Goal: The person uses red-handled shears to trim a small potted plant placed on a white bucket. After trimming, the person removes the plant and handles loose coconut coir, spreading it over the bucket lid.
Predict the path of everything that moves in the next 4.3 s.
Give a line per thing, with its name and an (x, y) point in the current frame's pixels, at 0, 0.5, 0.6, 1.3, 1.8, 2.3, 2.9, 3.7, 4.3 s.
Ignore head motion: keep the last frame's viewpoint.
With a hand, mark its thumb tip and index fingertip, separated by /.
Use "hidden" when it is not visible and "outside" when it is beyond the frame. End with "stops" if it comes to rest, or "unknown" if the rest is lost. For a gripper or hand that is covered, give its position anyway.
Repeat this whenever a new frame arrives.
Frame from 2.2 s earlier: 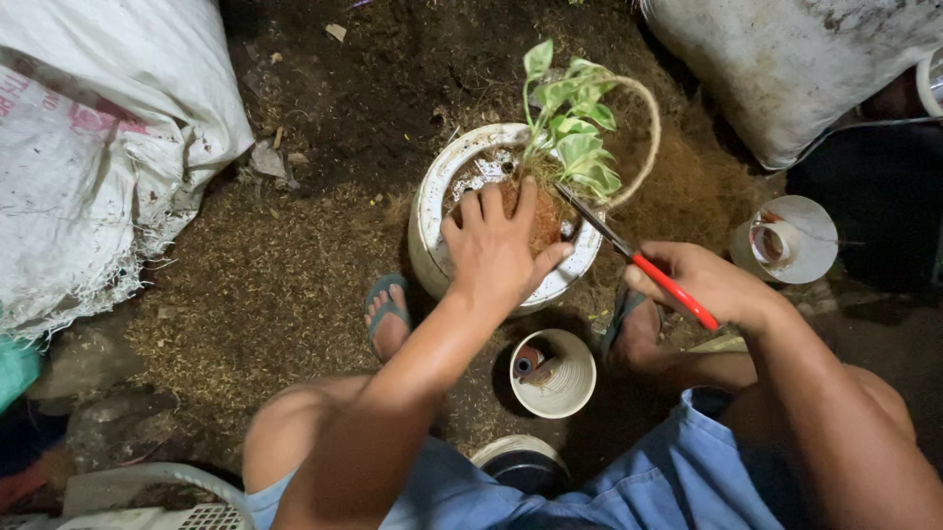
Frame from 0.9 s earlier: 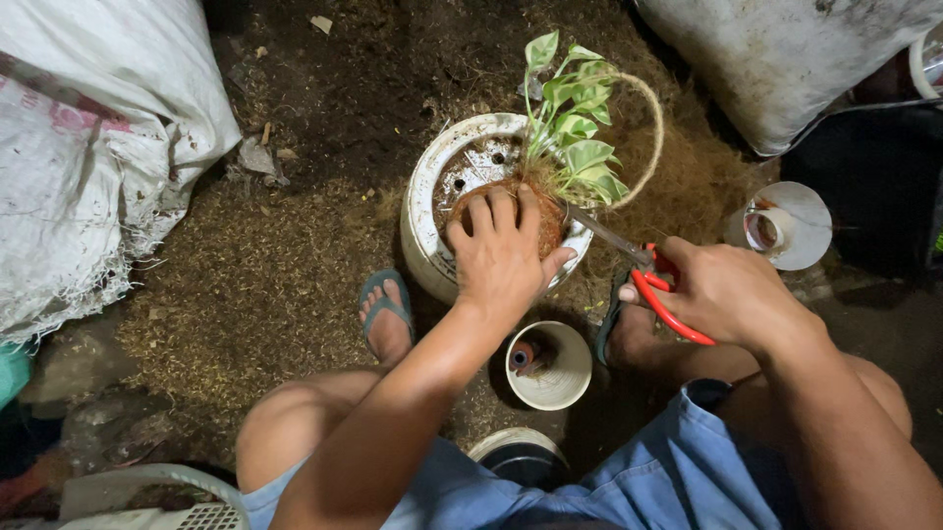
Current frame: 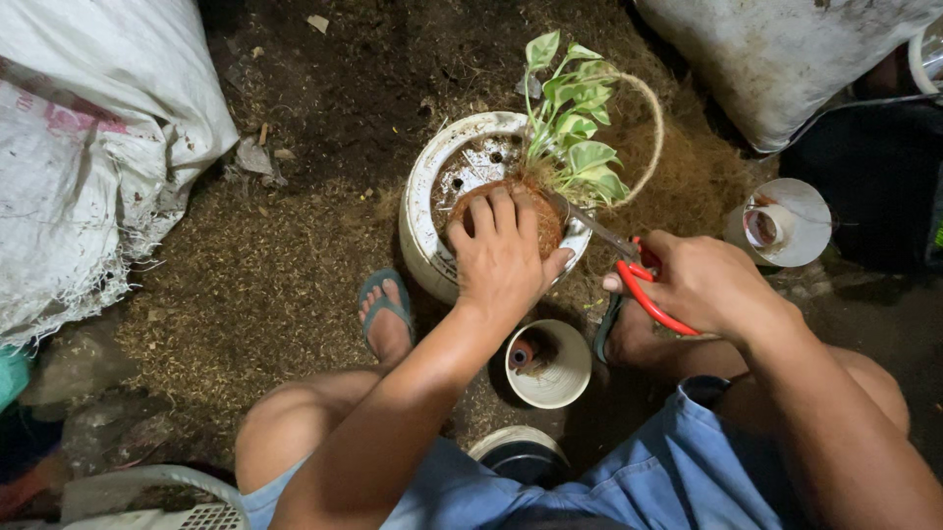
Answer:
red-handled shears: (629, 256) (636, 254) (636, 254) (639, 247) (639, 246) (659, 252) (668, 272) (628, 247) (633, 253)
plant in coir ball with rope loop: (539, 197) (540, 199) (541, 199) (547, 203) (546, 203) (550, 201) (536, 220) stops
left hand: (567, 252)/(515, 189) (565, 259)/(521, 193) (563, 264)/(523, 193) (570, 277)/(531, 204) (569, 273)/(528, 203) (572, 274)/(531, 203) (556, 211)/(540, 169) (513, 178)/(513, 173) (482, 166)/(483, 162)
right hand: (612, 284)/(660, 269) (621, 283)/(665, 271) (625, 286)/(667, 267) (624, 277)/(658, 253) (630, 274)/(665, 265) (643, 283)/(674, 268) (653, 309)/(690, 294) (612, 278)/(659, 246) (615, 281)/(657, 259)

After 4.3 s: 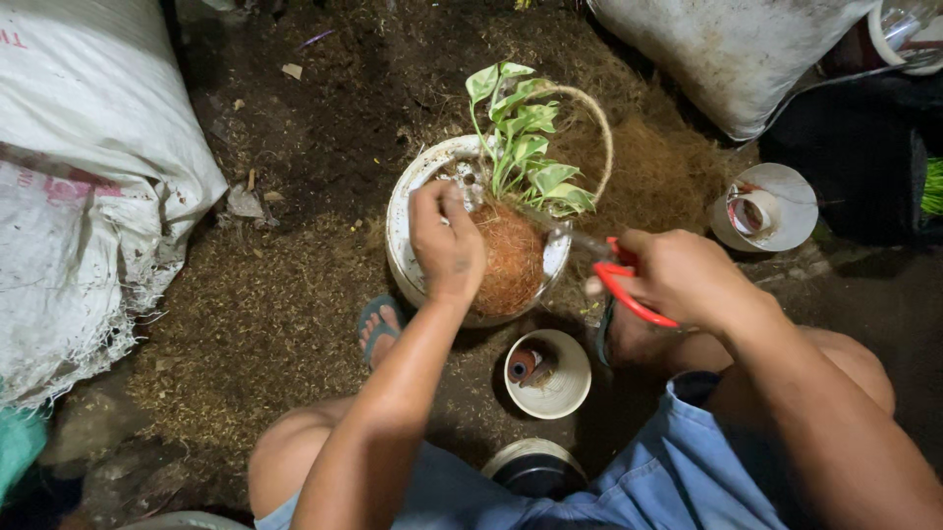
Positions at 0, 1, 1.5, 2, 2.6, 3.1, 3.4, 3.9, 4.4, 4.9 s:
red-handled shears: (607, 259) (628, 260) (628, 263) (612, 260) (598, 250) (582, 245) (579, 246) (577, 249) (633, 222) (594, 243)
left hand: (453, 191)/(454, 187) (514, 221)/(521, 220) (506, 216)/(517, 215) (511, 212)/(517, 209) (502, 204)/(509, 202) (497, 205)/(499, 196) (486, 205)/(493, 190) (435, 210)/(442, 194) (531, 227)/(524, 180) (535, 219)/(534, 205)
right hand: (592, 288)/(632, 263) (624, 293)/(661, 269) (625, 297)/(661, 265) (605, 290)/(639, 260) (597, 285)/(625, 235) (583, 278)/(612, 232) (579, 273)/(608, 248) (573, 288)/(597, 236) (597, 244)/(618, 220) (568, 268)/(595, 234)

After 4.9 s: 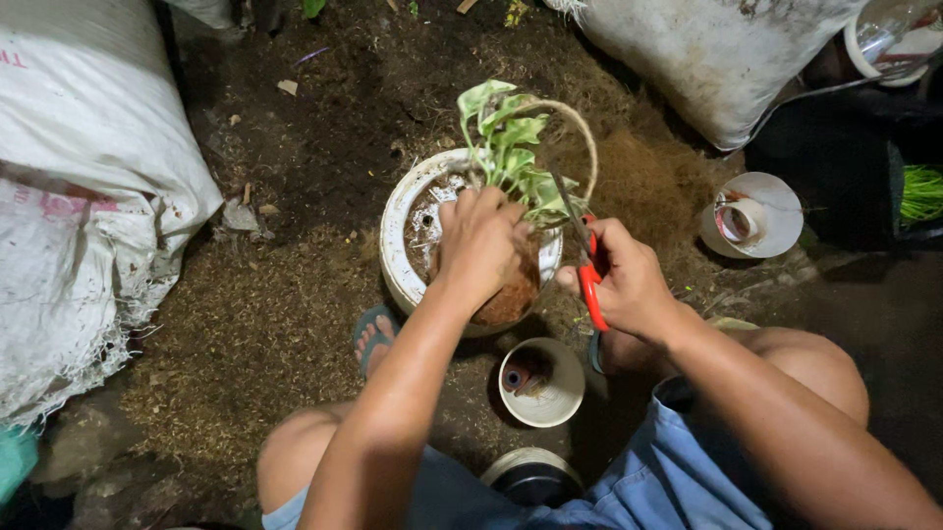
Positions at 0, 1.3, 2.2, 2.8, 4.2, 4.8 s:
red-handled shears: (584, 250) (591, 269) (567, 247) (595, 243) (606, 280) (595, 269)
plant in coir ball with rope loop: (513, 247) (509, 251) (501, 220) (516, 219) (504, 226) (503, 224)
left hand: (526, 227)/(525, 213) (503, 206)/(503, 202) (484, 232)/(456, 200) (525, 257)/(489, 205) (543, 296)/(497, 227) (547, 309)/(514, 237)
right hand: (559, 274)/(584, 242) (584, 297)/(610, 256) (531, 265)/(549, 247) (587, 272)/(613, 227) (591, 306)/(635, 297) (574, 285)/(619, 294)

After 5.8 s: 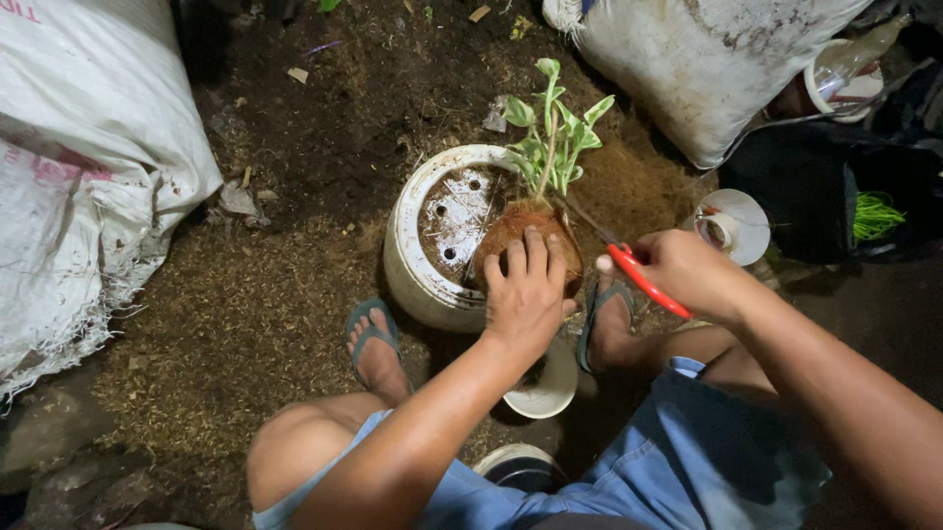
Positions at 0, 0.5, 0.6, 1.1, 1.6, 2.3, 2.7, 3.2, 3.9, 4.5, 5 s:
red-handled shears: (619, 252) (621, 252) (631, 252) (627, 261) (638, 270) (627, 271) (619, 272) (576, 264) (564, 260) (524, 260) (773, 369)
plant in coir ball with rope loop: (533, 224) (534, 223) (535, 223) (539, 227) (543, 228) (537, 226) (532, 224) (527, 255) (507, 256) (443, 250) (443, 260)
left hand: (571, 306)/(552, 235) (572, 309)/(554, 237) (569, 310)/(555, 238) (562, 288)/(565, 246) (564, 286)/(566, 245) (570, 308)/(555, 238) (569, 306)/(551, 236) (496, 246)/(492, 229) (398, 220)/(398, 212) (456, 245)/(427, 223) (451, 258)/(437, 232)
right hand: (605, 269)/(644, 276) (611, 271)/(643, 271) (622, 272)/(646, 283) (615, 277)/(655, 290) (628, 288)/(655, 294) (620, 295)/(644, 284) (619, 298)/(646, 286) (549, 259)/(574, 260) (535, 261)/(562, 258) (530, 247)/(535, 245) (764, 352)/(795, 384)

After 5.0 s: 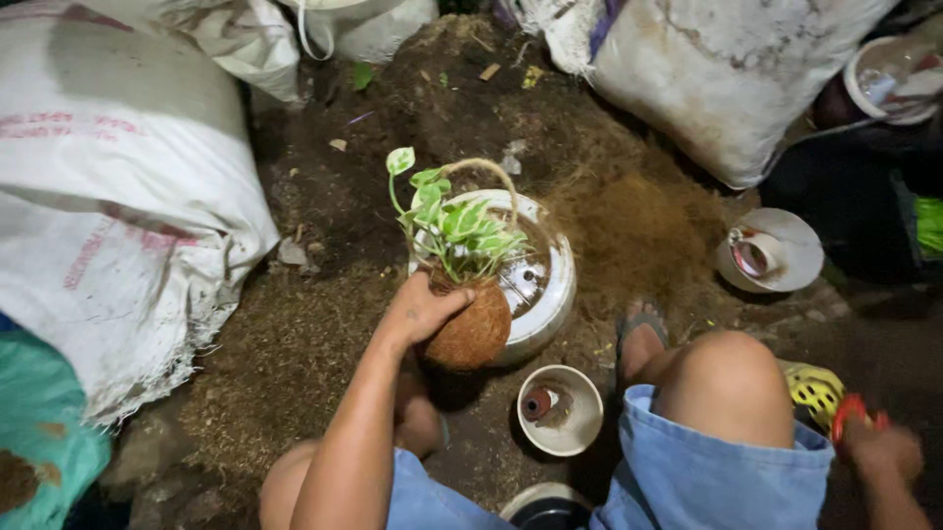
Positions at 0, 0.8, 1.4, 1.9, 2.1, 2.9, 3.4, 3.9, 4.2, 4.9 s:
plant in coir ball with rope loop: (466, 299) (453, 289) (523, 268) (519, 270) (520, 263) (506, 235) (520, 219) (508, 218) (518, 215) (515, 223)
left hand: (471, 297)/(462, 275) (432, 270)/(454, 260) (448, 229)/(463, 215) (456, 233)/(456, 223) (427, 218)/(435, 217) (449, 225)/(480, 221) (444, 240)/(490, 212) (423, 239)/(479, 212) (436, 233)/(480, 209) (433, 238)/(478, 213)
right hand: (837, 396)/(884, 436) (722, 256)/(715, 251) (586, 239)/(522, 244) (581, 238)/(533, 250) (583, 237)/(531, 247) (580, 232)/(552, 210) (562, 238)/(577, 188) (669, 159)/(650, 167) (572, 234)/(587, 197) (586, 184)/(536, 180)

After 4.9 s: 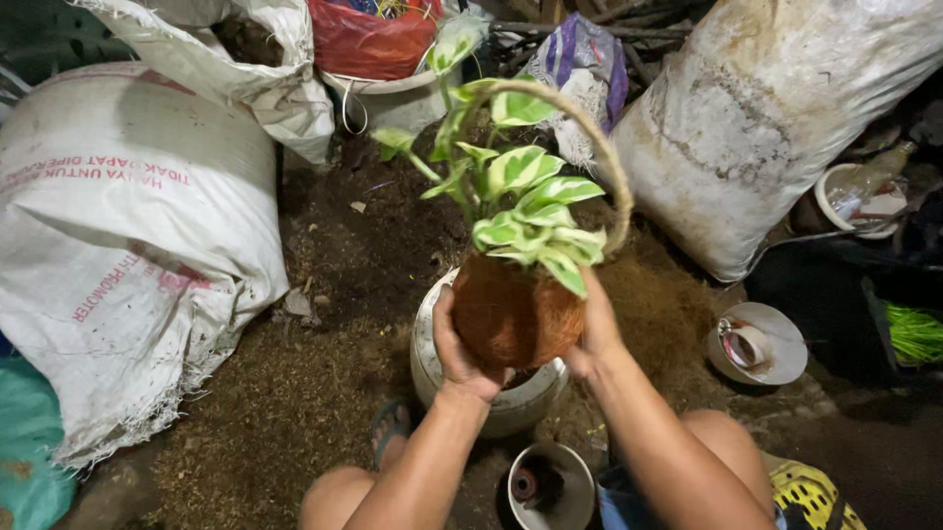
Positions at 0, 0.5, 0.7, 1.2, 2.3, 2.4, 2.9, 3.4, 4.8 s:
plant in coir ball with rope loop: (520, 280) (544, 289) (545, 273) (539, 281) (537, 274) (536, 271) (534, 264) (545, 273) (545, 277)
left hand: (447, 288)/(487, 269) (511, 286)/(488, 246) (513, 302)/(485, 262) (462, 280)/(496, 269) (447, 291)/(505, 268) (453, 291)/(508, 271) (466, 288)/(491, 262) (489, 292)/(497, 264) (495, 299)/(491, 269)
right hand: (585, 249)/(540, 244) (591, 265)/(550, 250) (595, 259)/(561, 240) (611, 256)/(556, 256) (597, 268)/(563, 262) (594, 266)/(561, 259) (594, 263)/(603, 239) (606, 256)/(604, 249) (586, 263)/(590, 259)

